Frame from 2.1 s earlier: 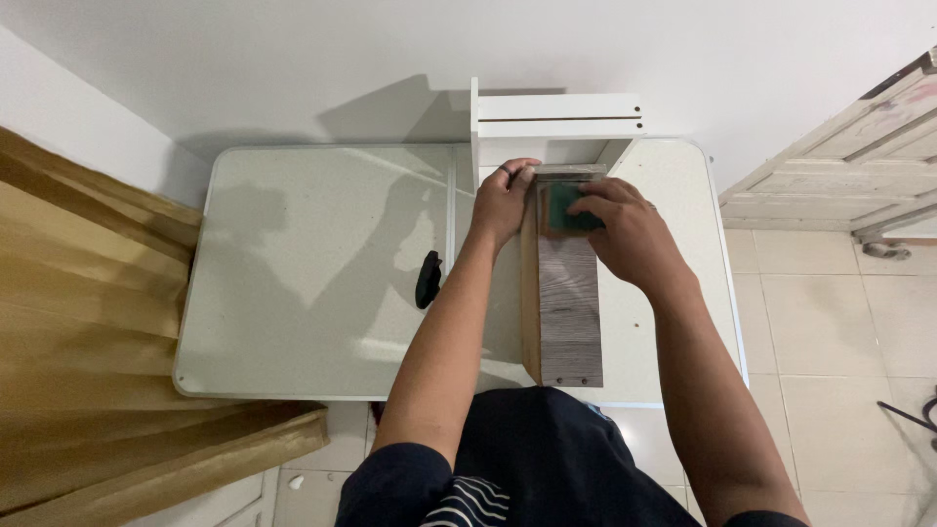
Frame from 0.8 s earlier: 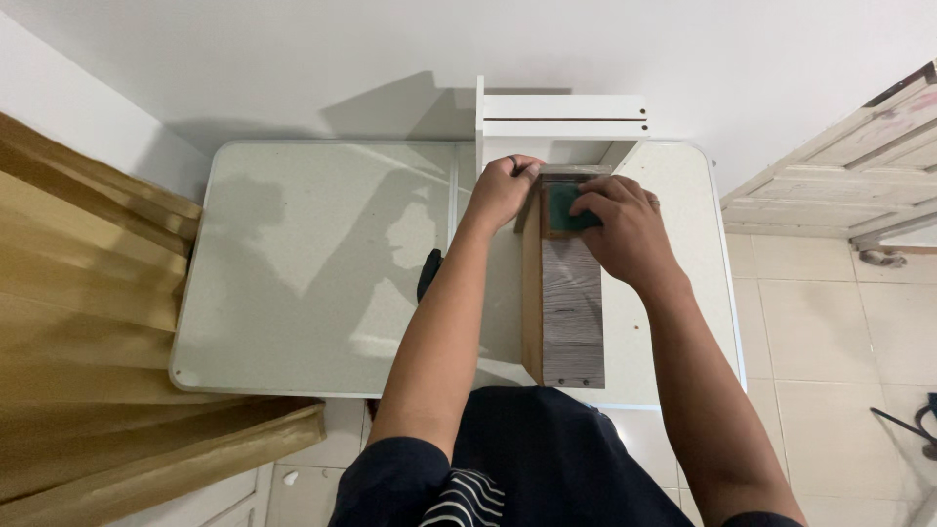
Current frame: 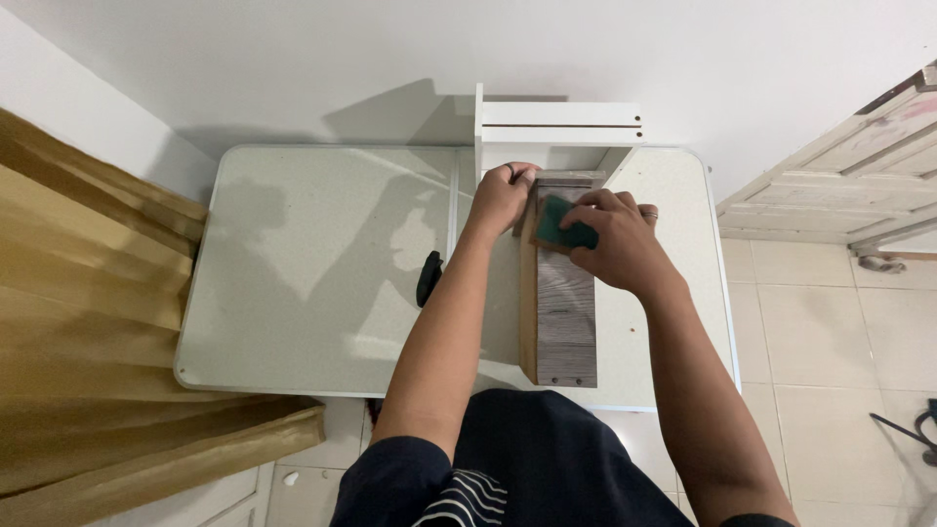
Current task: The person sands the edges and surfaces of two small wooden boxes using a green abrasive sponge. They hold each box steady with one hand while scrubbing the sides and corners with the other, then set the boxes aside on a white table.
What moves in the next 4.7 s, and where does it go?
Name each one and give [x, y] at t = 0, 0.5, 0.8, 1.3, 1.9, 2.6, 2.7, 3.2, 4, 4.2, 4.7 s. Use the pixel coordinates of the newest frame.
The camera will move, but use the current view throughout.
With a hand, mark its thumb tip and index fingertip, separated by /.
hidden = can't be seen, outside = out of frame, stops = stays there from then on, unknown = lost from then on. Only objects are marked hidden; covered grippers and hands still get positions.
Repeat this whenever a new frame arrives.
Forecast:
green and orange sponge: [565, 225] [565, 236] [552, 217] [562, 218] [566, 223] [559, 276] [568, 273] [572, 268] [570, 319] [572, 290] [587, 295]
grey wood-grain box: [561, 281] [556, 277] [556, 275] [560, 275] [557, 276] [546, 268] [549, 266] [553, 248] [552, 239] stops
left hand: [530, 171]/[535, 172] [526, 167]/[531, 166] [529, 166]/[532, 162] [533, 229]/[528, 202] [532, 243]/[532, 214] [568, 385]/[514, 291] [568, 381]/[518, 288] [571, 358]/[524, 267] [570, 351]/[521, 262] [574, 355]/[521, 267] [575, 357]/[521, 270]
right hand: [580, 262]/[570, 232] [576, 273]/[577, 237] [558, 255]/[559, 217] [566, 250]/[568, 216] [566, 254]/[571, 221] [563, 315]/[562, 278] [569, 309]/[569, 272] [574, 305]/[577, 267] [585, 356]/[574, 325] [582, 332]/[575, 294] [600, 335]/[592, 300]

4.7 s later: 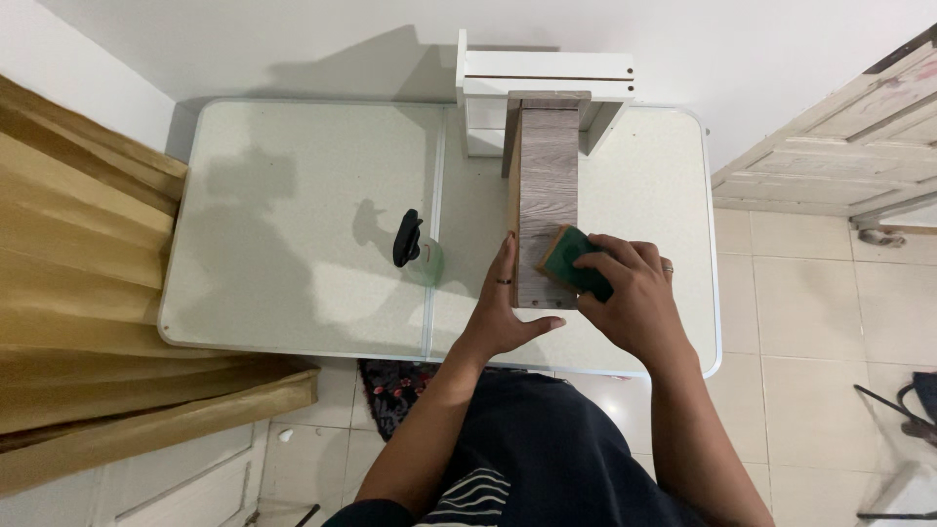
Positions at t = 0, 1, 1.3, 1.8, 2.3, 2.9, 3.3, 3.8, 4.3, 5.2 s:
green and orange sponge: [575, 262] [563, 275] [535, 293] [537, 285] [537, 286] [549, 295] [605, 266] [590, 265] [594, 249] [590, 247]
spray bottle with black trigger: [416, 250] [416, 250] [416, 250] [416, 250] [416, 250] [416, 250] [416, 250] [408, 250] [467, 253] [481, 257]
left hand: [562, 325]/[510, 237] [553, 318]/[510, 226] [549, 315]/[511, 225] [549, 320]/[511, 231] [549, 320]/[510, 233] [534, 328]/[500, 242] [428, 290]/[398, 291] [431, 244]/[415, 224] [477, 270]/[496, 241] [493, 273]/[507, 244]
right hand: [587, 302]/[580, 267] [571, 311]/[568, 278] [548, 330]/[538, 300] [546, 321]/[540, 292] [549, 324]/[541, 294] [567, 332]/[555, 301] [642, 270]/[600, 253] [623, 268]/[582, 251] [635, 257]/[598, 230] [633, 256]/[593, 236]

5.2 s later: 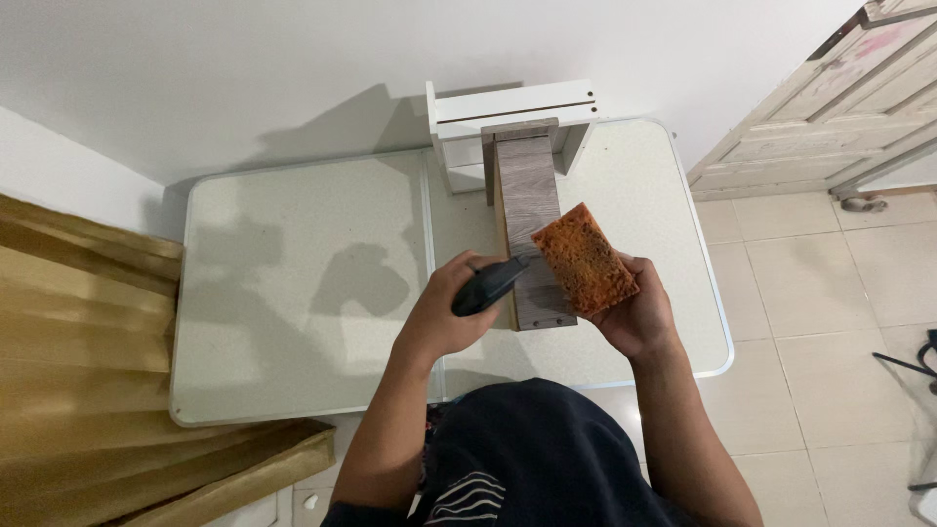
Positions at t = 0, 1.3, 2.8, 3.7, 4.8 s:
green and orange sponge: [584, 261] [571, 280] [559, 250] [571, 271] [552, 284]
spray bottle with black trigger: [482, 291] [431, 295] stops
left hand: [495, 303]/[503, 271] [455, 323]/[404, 301] [559, 332]/[501, 251] [557, 348]/[501, 251] [558, 341]/[504, 253]
right hand: [627, 263]/[586, 249] [583, 319]/[579, 289] [572, 288]/[569, 254] [588, 311]/[581, 278] [568, 315]/[558, 277]

